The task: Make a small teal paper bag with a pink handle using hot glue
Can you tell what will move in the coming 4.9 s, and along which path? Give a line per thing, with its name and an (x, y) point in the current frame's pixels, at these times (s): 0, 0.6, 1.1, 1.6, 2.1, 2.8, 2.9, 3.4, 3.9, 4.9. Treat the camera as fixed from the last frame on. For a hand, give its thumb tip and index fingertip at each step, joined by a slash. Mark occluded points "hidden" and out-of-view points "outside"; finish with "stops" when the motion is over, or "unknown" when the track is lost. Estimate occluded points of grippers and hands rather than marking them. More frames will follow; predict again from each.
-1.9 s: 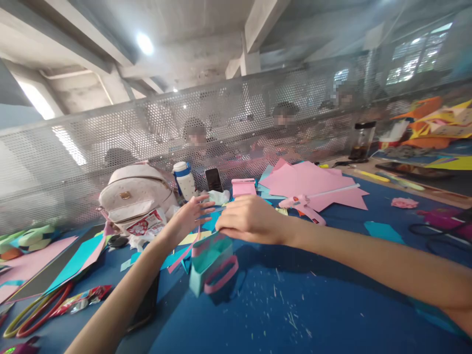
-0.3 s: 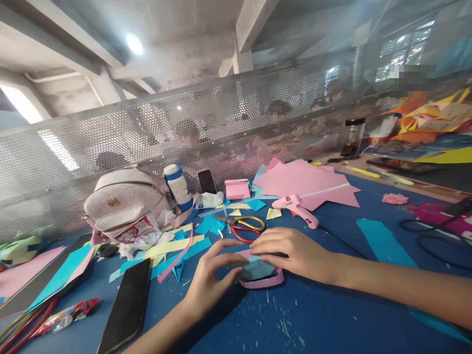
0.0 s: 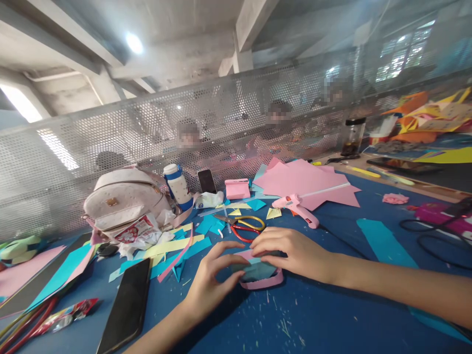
teal paper bag with pink trim: (258, 270) (255, 262) (253, 257) (251, 251) stops
left hand: (244, 271)/(252, 265) (248, 276)/(249, 250) (250, 275)/(237, 232) (244, 265)/(238, 232) (248, 263)/(239, 232) (243, 264)/(236, 232) (243, 265)/(236, 232) (241, 264)/(237, 232) (240, 267)/(238, 233) (235, 263)/(229, 243)
right hand: (261, 261)/(249, 258) (257, 251)/(247, 247) (257, 238)/(245, 229) (267, 263)/(251, 223) (263, 261)/(251, 231) (274, 262)/(253, 229) (273, 262)/(252, 230) (272, 257)/(253, 228) (272, 257)/(253, 228) (271, 259)/(251, 234)

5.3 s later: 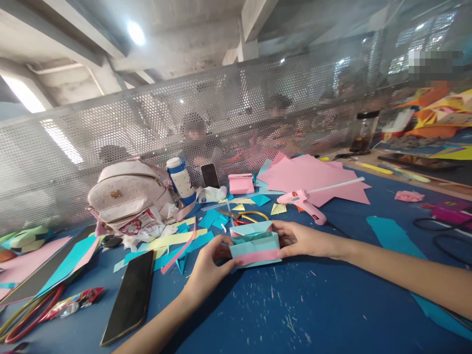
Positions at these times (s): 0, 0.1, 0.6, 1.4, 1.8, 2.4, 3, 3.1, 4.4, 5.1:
teal paper bag with pink trim: (255, 245) (255, 245) (255, 250) (255, 251) (251, 250) (249, 250) (249, 249) (248, 249) (235, 238) (235, 245)
left hand: (241, 259)/(234, 249) (240, 259)/(232, 254) (241, 268)/(239, 261) (238, 269)/(237, 267) (234, 266)/(235, 263) (231, 264)/(238, 260) (231, 266)/(245, 257) (231, 266)/(243, 259) (220, 252)/(221, 248) (218, 247)/(225, 246)
right hand: (277, 257)/(257, 231) (276, 257)/(255, 229) (275, 257)/(255, 228) (275, 258)/(255, 231) (272, 255)/(260, 229) (273, 258)/(265, 246) (270, 260)/(265, 253) (268, 258)/(263, 251) (262, 236)/(249, 227) (259, 246)/(250, 241)

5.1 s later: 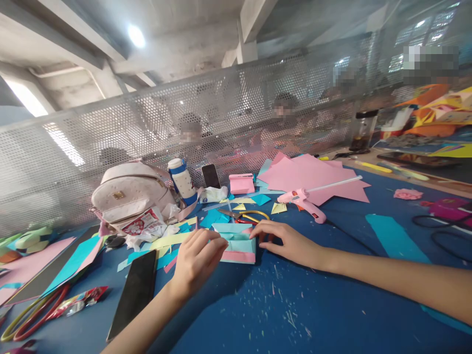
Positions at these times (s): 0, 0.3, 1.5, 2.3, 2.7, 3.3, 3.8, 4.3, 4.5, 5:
teal paper bag with pink trim: (236, 243) (235, 241) (241, 245) (237, 249) (230, 245) (218, 240) stops
pink hot glue gun: (300, 200) (300, 200) (300, 200) (300, 200) (300, 200) (300, 200) (289, 198) (269, 221) (269, 222) (270, 233)
left hand: (220, 246)/(227, 244) (215, 233)/(218, 227) (241, 260)/(240, 238) (243, 255)/(241, 260) (237, 250)/(236, 252) (232, 241)/(231, 243) (229, 240)/(229, 240) (230, 242)/(231, 243) (229, 241)/(230, 243) (228, 240)/(229, 239)
right hand: (260, 244)/(250, 239) (260, 244)/(254, 241) (260, 245)/(257, 249) (261, 261)/(251, 256) (269, 265)/(251, 261) (304, 214)/(303, 209) (288, 212)/(288, 219) (270, 237)/(270, 240) (270, 238)/(269, 240) (273, 245)/(279, 244)

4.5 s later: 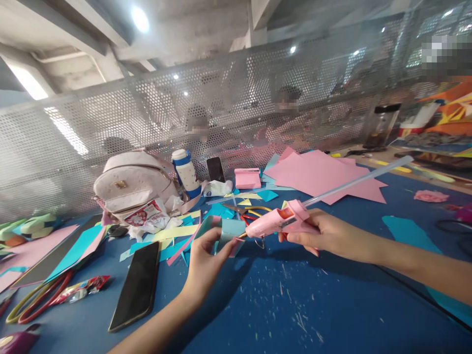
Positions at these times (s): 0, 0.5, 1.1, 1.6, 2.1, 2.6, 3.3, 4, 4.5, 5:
teal paper bag with pink trim: (226, 236) (225, 235) (224, 235) (224, 234) (224, 234) (224, 234) (224, 234) (222, 232) (208, 224) (210, 226)
pink hot glue gun: (284, 220) (286, 232) (286, 235) (286, 234) (286, 236) (289, 237) (299, 251) (297, 224) (321, 210) (336, 202)
left hand: (237, 238)/(237, 240) (235, 237)/(236, 235) (237, 237)/(237, 237) (236, 237)/(237, 238) (236, 237)/(237, 236) (237, 236)/(236, 236) (236, 235)/(236, 236) (233, 234)/(234, 234) (220, 225)/(220, 224) (222, 229)/(221, 229)
right hand: (284, 237)/(281, 239) (287, 245)/(292, 244) (288, 247)/(304, 245) (287, 243)/(305, 245) (286, 245)/(309, 246) (289, 246)/(311, 247) (307, 250)/(296, 241) (301, 227)/(298, 226) unknown

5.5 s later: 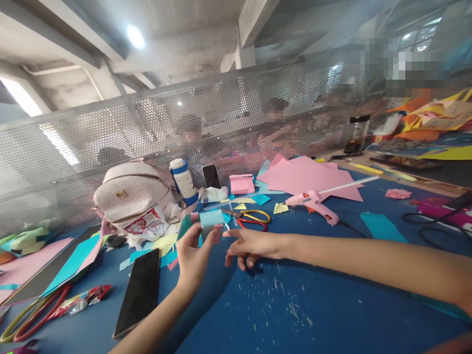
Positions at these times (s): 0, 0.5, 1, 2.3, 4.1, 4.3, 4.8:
left hand: (217, 229)/(218, 229) (208, 219)/(207, 215) (211, 220)/(210, 218) (216, 224)/(215, 226) (213, 221)/(213, 218) (205, 218)/(205, 215) (210, 222)/(210, 222)
right hand: (226, 252)/(220, 238) (240, 210)/(250, 225) (241, 207)/(244, 224) (260, 174)/(277, 196) (310, 265)/(301, 267) (250, 234)/(242, 238) (227, 222)/(227, 223)

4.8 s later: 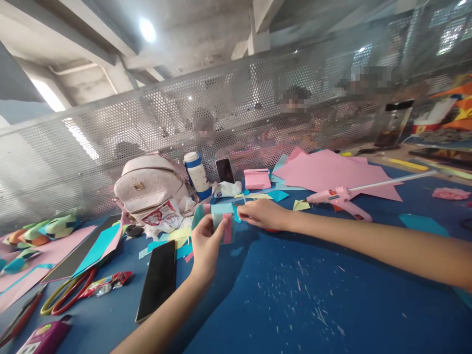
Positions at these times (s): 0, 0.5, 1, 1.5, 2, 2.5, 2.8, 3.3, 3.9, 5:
teal paper bag with pink trim: (216, 220) (230, 225) (228, 226) (226, 230) (228, 230) (229, 231) stops
small pale paper strip: (240, 218) (254, 231) (257, 230) (260, 231) (261, 232) (262, 233) stops
left hand: (229, 218)/(228, 217) (243, 230)/(242, 230) (243, 233)/(243, 230) (242, 238)/(245, 234) (243, 238)/(245, 237) (245, 237)/(246, 237) (248, 243)/(249, 240) stops
right hand: (245, 218)/(244, 219) (257, 230)/(262, 230) (263, 231)/(264, 232) (264, 235)/(264, 232) (266, 236)/(266, 234) (269, 234)/(268, 233) (268, 235)/(266, 234) (263, 235)/(261, 233) stops

